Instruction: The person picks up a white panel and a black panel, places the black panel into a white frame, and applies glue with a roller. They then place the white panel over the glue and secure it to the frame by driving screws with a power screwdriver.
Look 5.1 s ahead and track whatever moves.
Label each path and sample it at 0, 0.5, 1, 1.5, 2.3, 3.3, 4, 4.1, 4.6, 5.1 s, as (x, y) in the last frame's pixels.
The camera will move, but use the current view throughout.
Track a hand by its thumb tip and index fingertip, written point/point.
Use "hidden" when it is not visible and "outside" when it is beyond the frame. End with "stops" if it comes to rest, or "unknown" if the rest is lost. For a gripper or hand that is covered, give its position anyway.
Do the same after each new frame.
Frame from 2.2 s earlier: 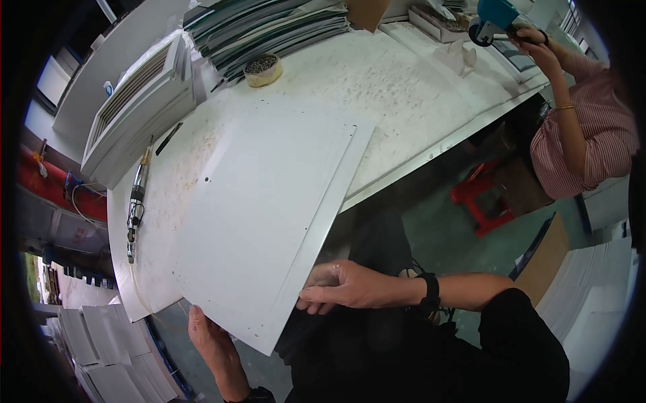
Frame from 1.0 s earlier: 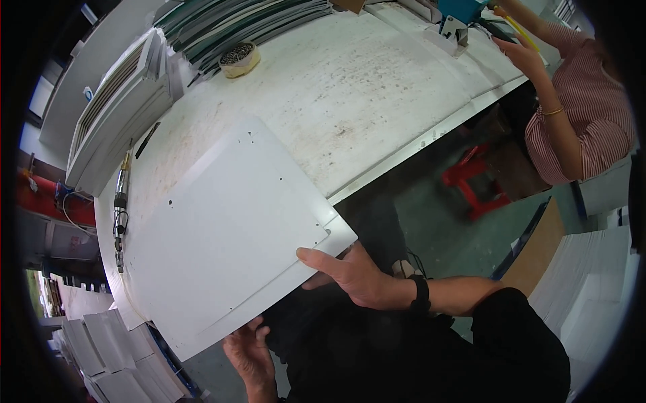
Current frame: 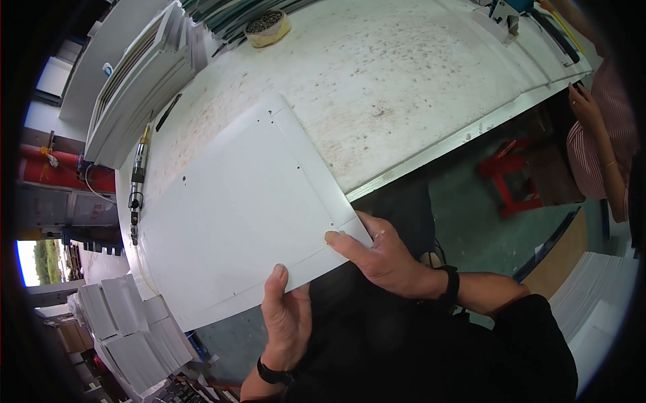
white panel: (247, 210) (245, 206) (275, 193) (300, 139) (295, 129) (304, 151) (295, 134) stops
silver power screwdriver: (138, 171) (138, 171) (138, 171) (138, 171) (138, 171) (138, 171) (144, 185) (137, 197) (38, 173) outside
left hand: (275, 265)/(278, 245) (275, 266)/(280, 246) (233, 279)/(247, 262) (267, 243)/(302, 231) (267, 222)/(260, 193) (215, 230)/(202, 193) (235, 304)/(227, 296) (239, 306)/(231, 297) (181, 329)/(175, 314) (94, 173)/(110, 177)
right hand: (331, 235)/(321, 230) (331, 223)/(329, 233) (399, 158)/(420, 171) (407, 105)/(414, 87) (337, 203)/(318, 142) (201, 165)/(198, 121) (152, 174)/(138, 183) (146, 187)/(133, 193) (49, 200)/(56, 183) outside

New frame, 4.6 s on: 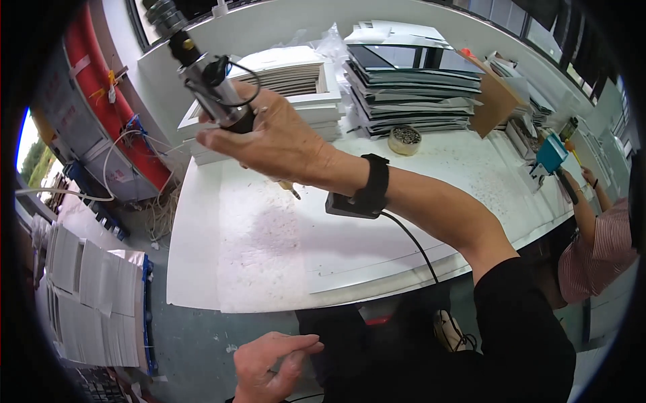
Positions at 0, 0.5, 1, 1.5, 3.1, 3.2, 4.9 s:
silver power screwdriver: (224, 101) (525, 105) (512, 118) (512, 119) (540, 133) (543, 135) hidden
small screw: hidden hidden hidden hidden (447, 218) (449, 221) (474, 218)
left hand: (302, 350)/(310, 334) (338, 183)/(334, 195) (406, 136)/(405, 131) (406, 141)/(407, 136) (442, 216)/(439, 215) (446, 219)/(444, 219) (463, 223)/(461, 217)
right hand: (208, 142)/(224, 133) (495, 105)/(495, 104) (489, 121)/(490, 123) (489, 123)/(488, 124) (519, 115)/(513, 116) (522, 117)/(517, 118) unknown

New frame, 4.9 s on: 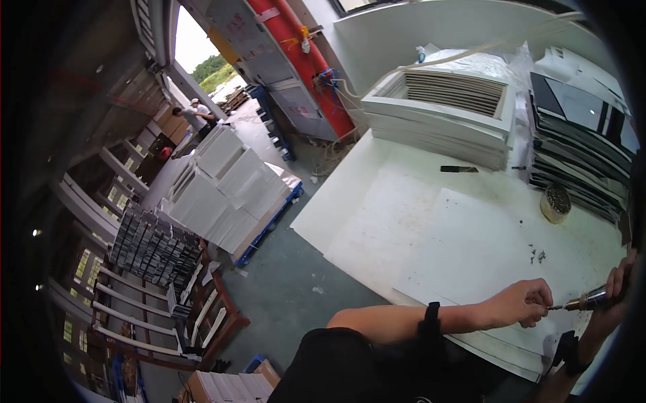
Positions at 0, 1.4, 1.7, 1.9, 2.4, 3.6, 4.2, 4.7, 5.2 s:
silver power screwdriver: hidden hidden (607, 291) (608, 269) (621, 276) hidden (617, 302) (605, 315) hidden
small screw: (550, 308) (539, 287) (551, 301) (512, 294) (510, 301) (542, 324) stops
left hand: (538, 307)/(542, 300) (526, 294)/(531, 286) (534, 306)/(539, 298) (517, 300)/(520, 290) (521, 302)/(523, 294) (532, 327)/(549, 318) (528, 327)/(551, 313) (526, 328)/(545, 310) (517, 241)/(519, 232)

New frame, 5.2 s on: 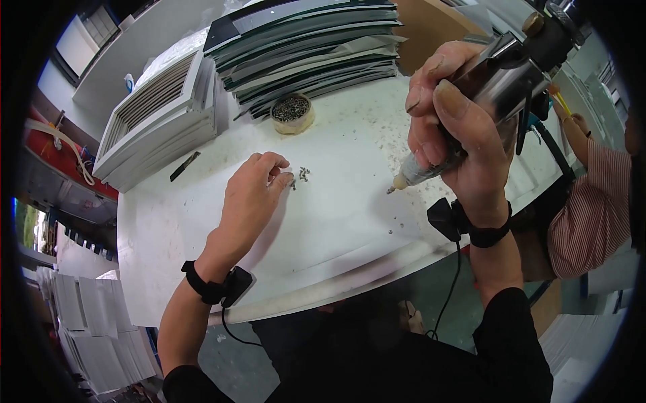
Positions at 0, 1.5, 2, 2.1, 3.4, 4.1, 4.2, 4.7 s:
silver power screwdriver: (485, 96) (427, 75) (368, 31) (363, 35) (346, 41) (391, 71) (377, 83) (252, 125)
small screw: hidden (339, 182) (345, 124) (346, 122) (341, 114) hidden hidden hidden
left hand: (285, 178)/(283, 168) (333, 183)/(329, 174) (330, 145)/(334, 129) (330, 144)/(335, 126) (318, 160)/(330, 140) (279, 182)/(279, 179) (281, 183)/(276, 181) (262, 205)/(256, 198)
right hand: (438, 91)/(424, 65) (425, 36)/(411, 44) (329, 26)/(334, 39) (321, 33)/(326, 45) (307, 45)/(311, 54) (363, 41)/(353, 42) (364, 42)/(350, 41) (222, 68)/(221, 80)

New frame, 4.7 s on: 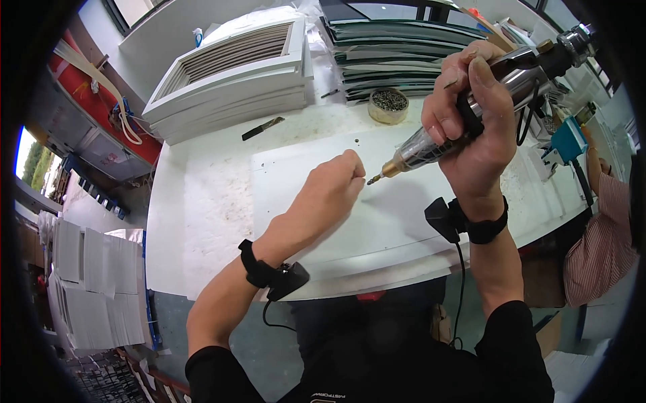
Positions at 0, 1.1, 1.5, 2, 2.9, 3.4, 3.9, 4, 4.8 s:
silver power screwdriver: (485, 106) (379, 90) (303, 79) (245, 76) (231, 88) (381, 45) (501, 113) (500, 115) (439, 116)
small screw: (363, 180) (327, 198) (294, 187) (280, 162) (274, 165) stops
small screw: hidden hidden hidden hidden hidden (366, 159) (415, 162) (417, 162) (312, 217)
left hand: (355, 183)/(350, 175) (307, 196)/(307, 193) (281, 186)/(279, 180) (262, 173)/(267, 159) (266, 190)/(265, 165) (298, 187)/(295, 168) (385, 174)/(389, 169) (384, 175)/(388, 171) (319, 215)/(314, 212)
right hand: (483, 61)/(460, 63) (370, 46)/(354, 58) (270, 47)/(271, 66) (210, 82)/(220, 91) (202, 108)/(220, 116) (339, 1)/(340, 17) (482, 85)/(474, 82) (484, 89)/(477, 85) (445, 64)/(418, 63)

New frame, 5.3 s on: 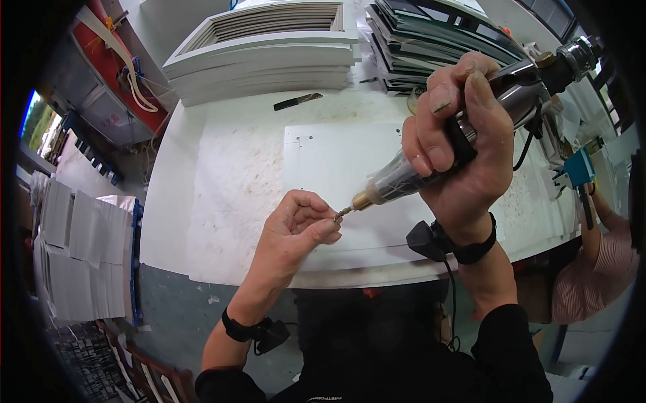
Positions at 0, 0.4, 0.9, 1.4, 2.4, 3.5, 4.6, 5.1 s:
silver power screwdriver: (472, 126) (471, 134) (389, 155) (350, 172) (513, 123) (546, 148) (549, 154) (519, 123)
small screw: (337, 217) (335, 221) (310, 256) (282, 280) hidden hidden (320, 250) (320, 250)
small screw: hidden hidden hidden hidden hidden (411, 170) (371, 165) (345, 154)
left hand: (332, 220)/(325, 207) (332, 221)/(327, 211) (311, 252)/(312, 238) (302, 258)/(307, 238) (341, 234)/(342, 224) (403, 170)/(400, 164) (369, 165)/(369, 158) (330, 154)/(333, 137)
right hand: (483, 78)/(455, 65) (490, 85)/(457, 69) (309, 167)/(314, 136) (261, 217)/(268, 195) (459, 116)/(445, 98) (546, 116)/(533, 114) (549, 126)/(535, 124) (514, 88)/(495, 87)

